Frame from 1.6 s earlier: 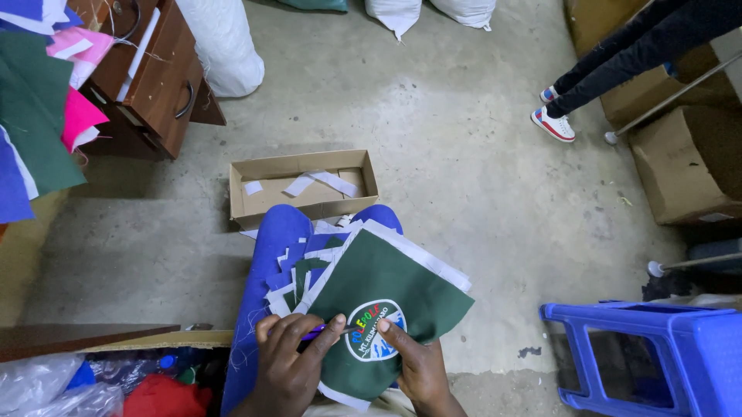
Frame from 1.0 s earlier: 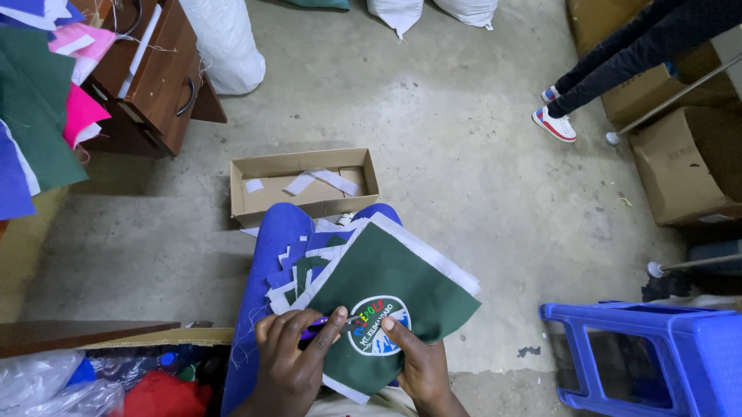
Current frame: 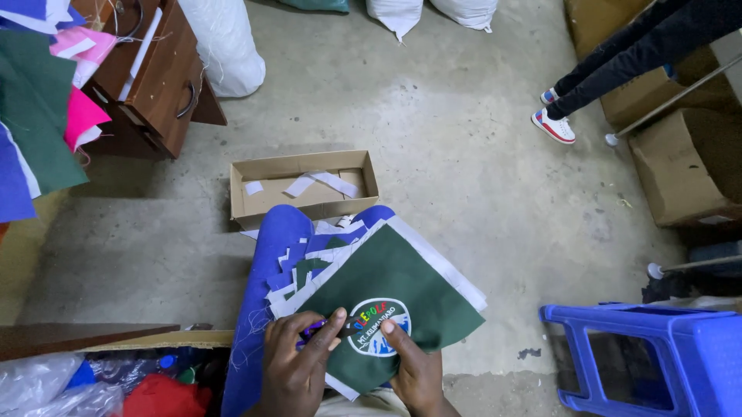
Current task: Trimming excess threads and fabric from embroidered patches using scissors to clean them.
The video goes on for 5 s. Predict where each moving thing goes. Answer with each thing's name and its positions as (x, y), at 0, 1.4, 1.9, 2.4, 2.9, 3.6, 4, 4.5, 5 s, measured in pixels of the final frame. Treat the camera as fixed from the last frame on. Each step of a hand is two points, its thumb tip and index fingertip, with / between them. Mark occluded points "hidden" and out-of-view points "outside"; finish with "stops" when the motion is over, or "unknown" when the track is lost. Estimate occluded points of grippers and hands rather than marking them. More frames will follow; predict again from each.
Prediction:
green embroidered fabric with white backing: (387, 305) (381, 308) (389, 303) (388, 297) (392, 289) stops
purple thread snips: (325, 328) (332, 325) (314, 318) (327, 333) (337, 345) (341, 343) (335, 342) (338, 345) (340, 345)
left hand: (332, 343)/(343, 313) (330, 333)/(341, 324) (333, 338)/(342, 295) (341, 351)/(352, 318) (343, 362)/(357, 332) (351, 359)/(364, 330) (346, 353)/(356, 327) (344, 355)/(355, 331) (333, 360)/(358, 333)
right hand: (389, 327)/(389, 303) (375, 330)/(371, 314) (392, 319)/(393, 295) (397, 312)/(395, 294) (401, 301)/(397, 288) (401, 301)/(397, 290) (399, 309)/(398, 295) (400, 313)/(398, 298) (399, 315)/(398, 301)

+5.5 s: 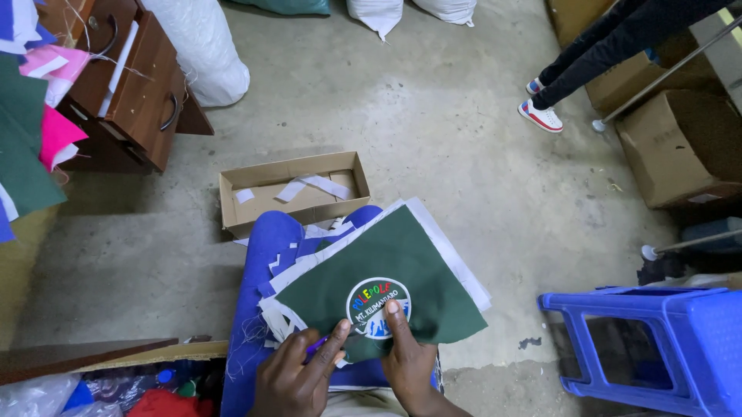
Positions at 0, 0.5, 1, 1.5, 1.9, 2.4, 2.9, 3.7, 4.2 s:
green embroidered fabric with white backing: (384, 288) (386, 290) (384, 287) (385, 291) (383, 290) (378, 289) (381, 287) (370, 289) (367, 291)
left hand: (336, 355)/(345, 327) (340, 355)/(342, 321) (337, 349)/(339, 323) (336, 344)/(334, 316) (337, 345)/(335, 322) (334, 342)/(334, 318) (330, 349)/(336, 320) (324, 352)/(328, 324) (330, 350)/(335, 323)
right hand: (388, 312)/(388, 300) (386, 314)/(386, 299) (390, 311)/(387, 296) (380, 331)/(381, 316) (381, 322)/(386, 308) (380, 325)/(383, 309) (383, 316)/(382, 302) (383, 311)/(379, 296) (388, 305)/(381, 286)

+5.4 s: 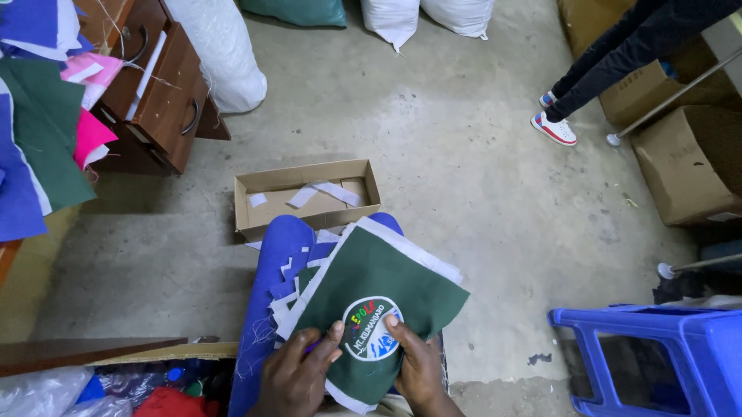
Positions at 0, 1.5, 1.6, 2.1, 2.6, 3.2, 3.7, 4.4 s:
left hand: (335, 355)/(339, 327) (343, 360)/(355, 333) (339, 358)/(351, 330) (335, 357)/(347, 331) (334, 359)/(343, 330) (334, 362)/(347, 334) (339, 363)/(349, 340) (338, 362)/(345, 334)
right hand: (394, 322)/(391, 302) (384, 324)/(376, 308) (385, 325)/(378, 309) (389, 327)/(385, 307) stops

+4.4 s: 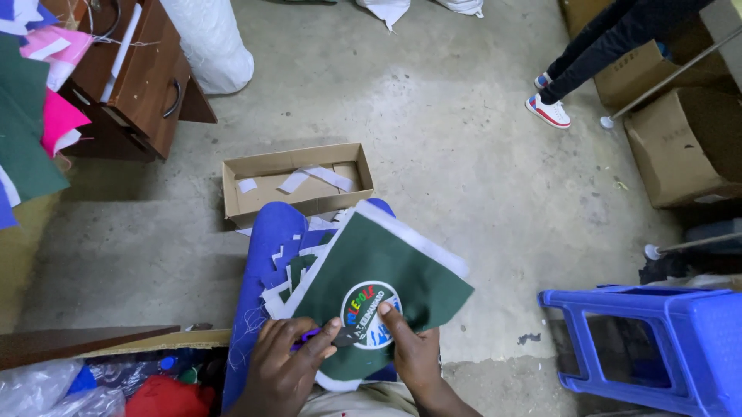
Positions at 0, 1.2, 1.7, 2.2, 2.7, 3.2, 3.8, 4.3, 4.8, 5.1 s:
green embroidered fabric with white backing: (379, 295) (377, 290) (375, 294) (349, 302) (350, 308) (354, 315) (354, 329) (356, 325) (353, 317) (352, 317)
purple thread snips: (318, 336) (317, 337) (317, 331) (319, 326) (321, 322) (323, 317) (328, 315) (328, 327) (333, 333) (335, 336)
left hand: (331, 350)/(338, 322) (329, 348)/(338, 324) (325, 341)/(331, 317) (343, 343)/(357, 303) (336, 335)/(370, 300) (337, 332)/(348, 295) (334, 334)/(353, 307) (333, 343)/(347, 312) (340, 349)/(353, 318) (337, 349)/(354, 320)
right hand: (385, 310)/(383, 296) (387, 306)/(383, 295) (399, 312)/(396, 292) (389, 283)/(370, 278) (394, 283)/(363, 283) (380, 291)/(375, 285) (376, 294)/(372, 306) (382, 292)/(378, 302) (394, 285)/(381, 282) (395, 284)/(381, 279)

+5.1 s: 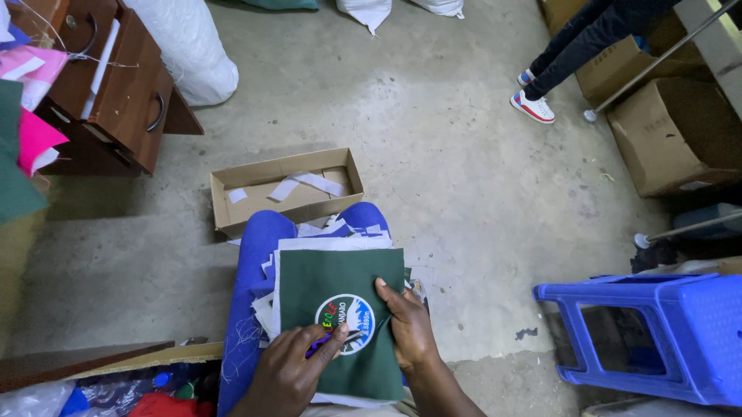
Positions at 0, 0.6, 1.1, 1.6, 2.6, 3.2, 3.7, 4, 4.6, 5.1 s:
green embroidered fabric with white backing: (342, 321) (338, 327) (337, 328) (338, 327) (335, 331) (334, 334) (332, 327) (336, 332) (336, 324) (339, 323)
purple thread snips: (325, 342) (301, 322) (310, 324) (310, 327) (305, 333) (310, 327) (313, 340) (312, 342) (313, 346) (313, 348)
left hand: (328, 354)/(344, 324) (316, 335)/(322, 304) (316, 335)/(323, 308) (307, 341)/(323, 307) (310, 341)/(320, 312) (308, 342)/(324, 310) (326, 357)/(334, 323) (330, 359)/(338, 327) (334, 366)/(343, 340) (333, 366)/(341, 340)
right hand: (383, 286)/(370, 282) (372, 295)/(360, 285) (357, 313)/(349, 305) (352, 321)/(349, 303) (353, 313)/(348, 298) (348, 324)/(345, 312) (371, 297)/(353, 305) (370, 295)/(354, 309) (372, 292)/(363, 318) (374, 291)/(369, 320)

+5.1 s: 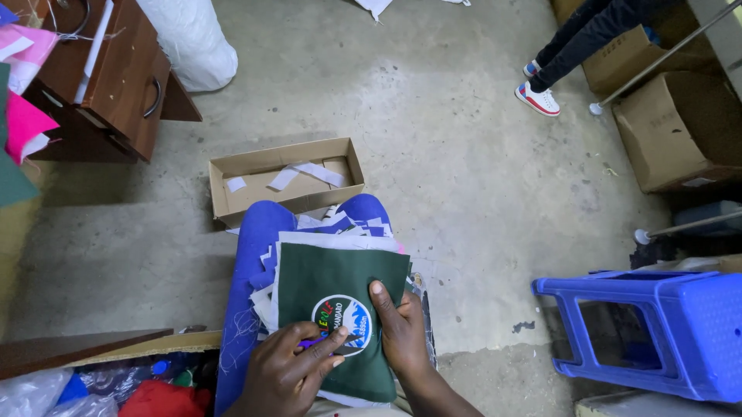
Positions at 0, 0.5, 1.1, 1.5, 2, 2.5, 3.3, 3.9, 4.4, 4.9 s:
green embroidered fabric with white backing: (341, 319) (339, 319) (339, 319) (343, 315) (344, 312) (348, 312) (344, 315) (329, 286) (340, 242) (327, 308)
purple thread snips: (314, 343) (316, 342) (313, 341) (311, 342) (310, 341) (310, 340) (314, 341) (265, 312) (215, 281) (279, 288)
left hand: (334, 361)/(343, 335) (336, 362)/(346, 335) (337, 356)/(346, 333) (338, 354)/(342, 332) (339, 353)/(343, 330) (335, 352)/(341, 330) (340, 354)/(345, 331) (331, 368)/(341, 341) (238, 253)/(255, 232) (292, 293)/(285, 282)
right hand: (377, 286)/(371, 316) (377, 286)/(367, 311) (376, 287)/(359, 304) (378, 289)/(367, 315) (381, 287)/(370, 315) (385, 287)/(371, 311) (381, 288)/(372, 316) (392, 269)/(357, 265) (394, 286)/(363, 280) (348, 385)/(351, 360)

